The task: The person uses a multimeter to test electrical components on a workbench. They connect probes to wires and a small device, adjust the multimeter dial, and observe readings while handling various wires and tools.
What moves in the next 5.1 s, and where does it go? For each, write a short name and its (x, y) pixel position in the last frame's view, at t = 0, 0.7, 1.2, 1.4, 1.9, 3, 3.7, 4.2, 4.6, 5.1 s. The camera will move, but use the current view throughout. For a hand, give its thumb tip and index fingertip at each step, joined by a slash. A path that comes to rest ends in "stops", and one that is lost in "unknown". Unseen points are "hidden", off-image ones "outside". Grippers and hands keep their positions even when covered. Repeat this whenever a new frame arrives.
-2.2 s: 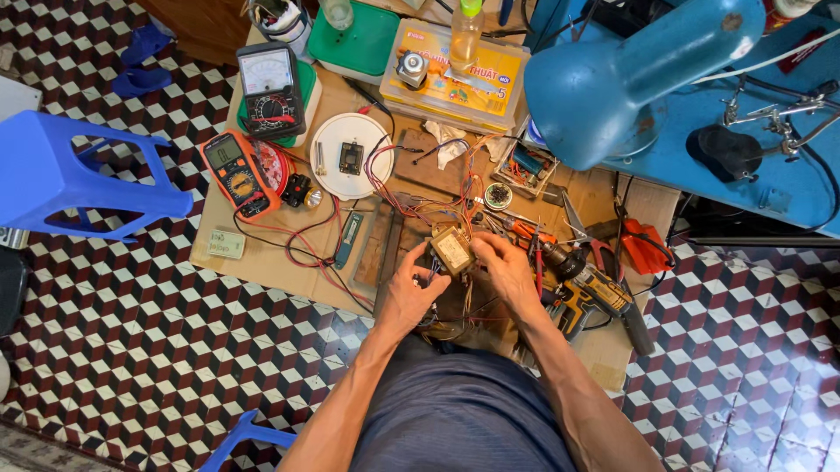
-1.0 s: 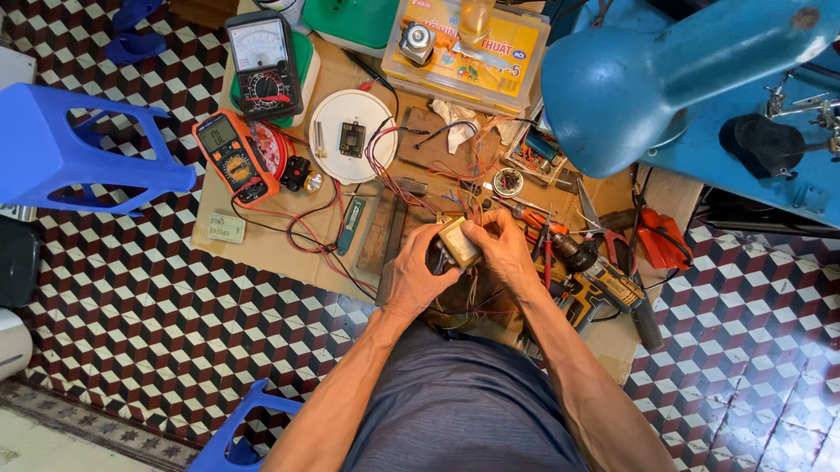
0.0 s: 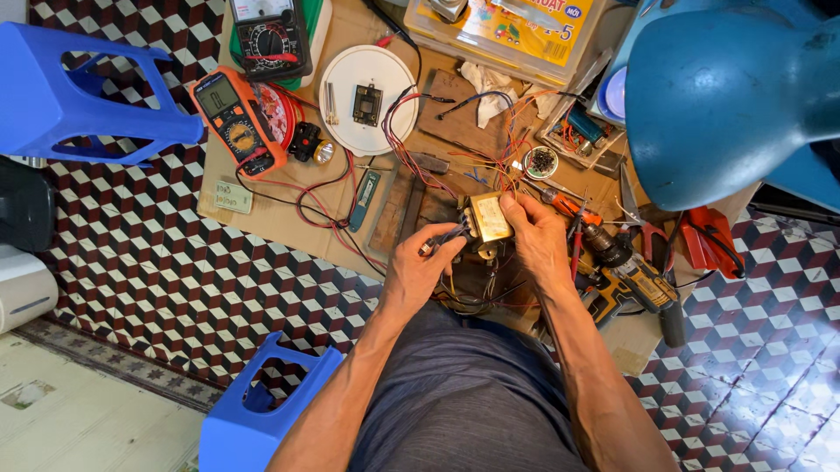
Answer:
small metal transformer with wire leads: (488, 218) (484, 216) (486, 217) (486, 220) (486, 233) (530, 229) (494, 246) (491, 262) (458, 260) (458, 268)
left hand: (459, 243)/(459, 232) (449, 232)/(459, 236) (454, 234)/(463, 240) (454, 237)/(464, 242) (452, 258)/(443, 222) (501, 213)/(492, 184) (483, 255)/(461, 193) (432, 223)/(466, 218) (402, 221)/(458, 219) (422, 222)/(464, 230)
right hand: (506, 199)/(496, 198) (503, 204)/(498, 198) (506, 204)/(499, 198) (507, 205)/(499, 199) (501, 215)/(499, 202) (629, 239)/(591, 226) (642, 225)/(632, 214) (554, 222)/(536, 219) (525, 202)/(514, 212) (589, 226)/(575, 253)

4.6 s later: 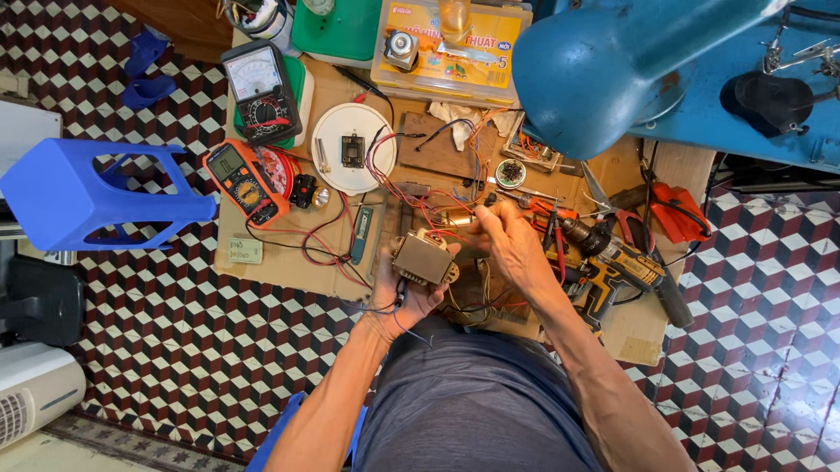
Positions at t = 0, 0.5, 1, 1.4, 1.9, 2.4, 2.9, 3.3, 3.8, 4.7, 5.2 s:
small metal transformer with wire leads: (424, 258) (426, 265) (441, 250) (449, 248) (453, 249) (448, 240) stops
thin jumper wire with connector: hidden hidden hidden hidden hidden (456, 177) (396, 79) (464, 134) (544, 200) (540, 199) (536, 201)
left hand: (384, 243)/(434, 236) (402, 241)/(442, 245) (441, 275)/(441, 227) (456, 275)/(448, 222) (463, 272)/(455, 223) (445, 161)/(455, 167) (391, 91)/(415, 97) (469, 158)/(478, 135) (537, 214)/(543, 192) (530, 204)/(536, 197) (523, 199)/(528, 199)
right hand: (483, 209)/(480, 221) (542, 221)/(538, 248) (575, 224)/(573, 247) (580, 232)/(582, 235) (576, 238)/(581, 239) (573, 227)/(574, 226) (574, 240)/(574, 242) (567, 216)/(562, 213) (604, 209)/(593, 199) (560, 196)/(554, 197) (555, 203)/(550, 205)

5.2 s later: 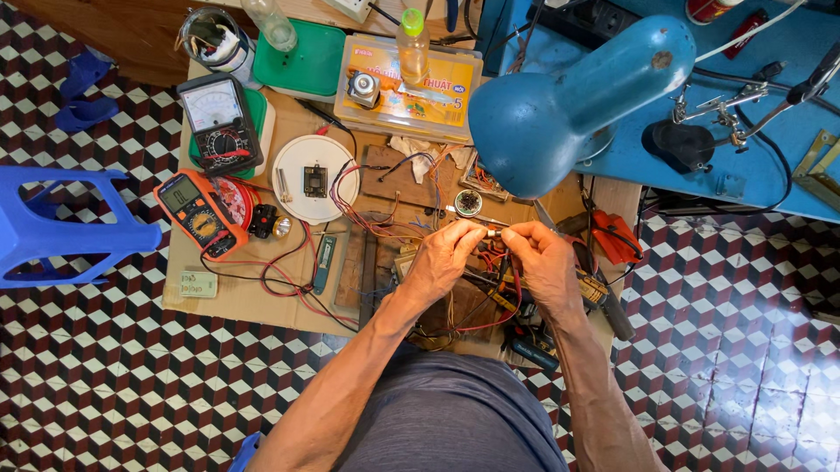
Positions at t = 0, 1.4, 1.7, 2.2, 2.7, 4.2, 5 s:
thin jumper wire with connector: (491, 233) (461, 262) (462, 260) (464, 266) stops
left hand: (479, 232)/(484, 232) (454, 256)/(469, 244) (448, 251)/(458, 232) (453, 257)/(465, 263) (449, 258)/(464, 259) (451, 259)/(462, 259) (445, 258)/(454, 261)
right hand: (507, 235)/(504, 236) (466, 276)/(467, 267) (467, 274)/(469, 266) (462, 276)/(470, 272) stops

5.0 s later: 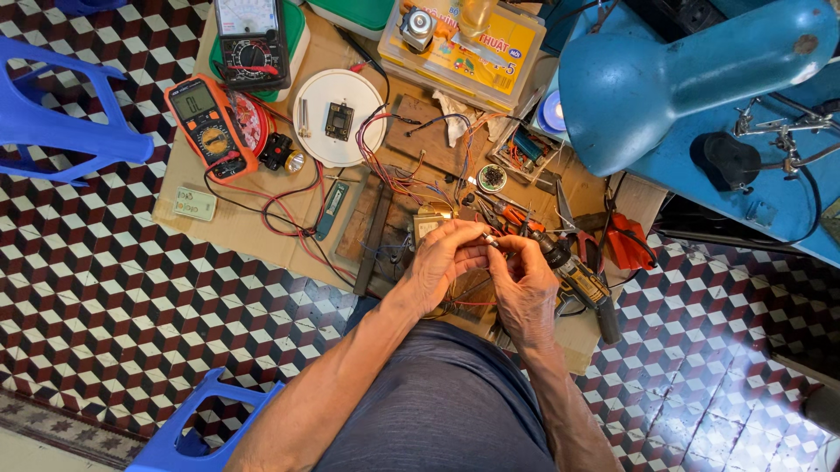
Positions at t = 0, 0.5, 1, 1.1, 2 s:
thin jumper wire with connector: (490, 239) (491, 238) (505, 235) (509, 234) (521, 225)
left hand: (475, 225)/(482, 230) (479, 227)/(479, 220) (489, 234)/(498, 207) (502, 242)/(507, 223) (510, 225)/(510, 233)
right hand: (491, 252)/(499, 245) (498, 249)/(498, 241) (510, 237)/(510, 234) (517, 236)/(515, 233) (580, 231)/(574, 198)

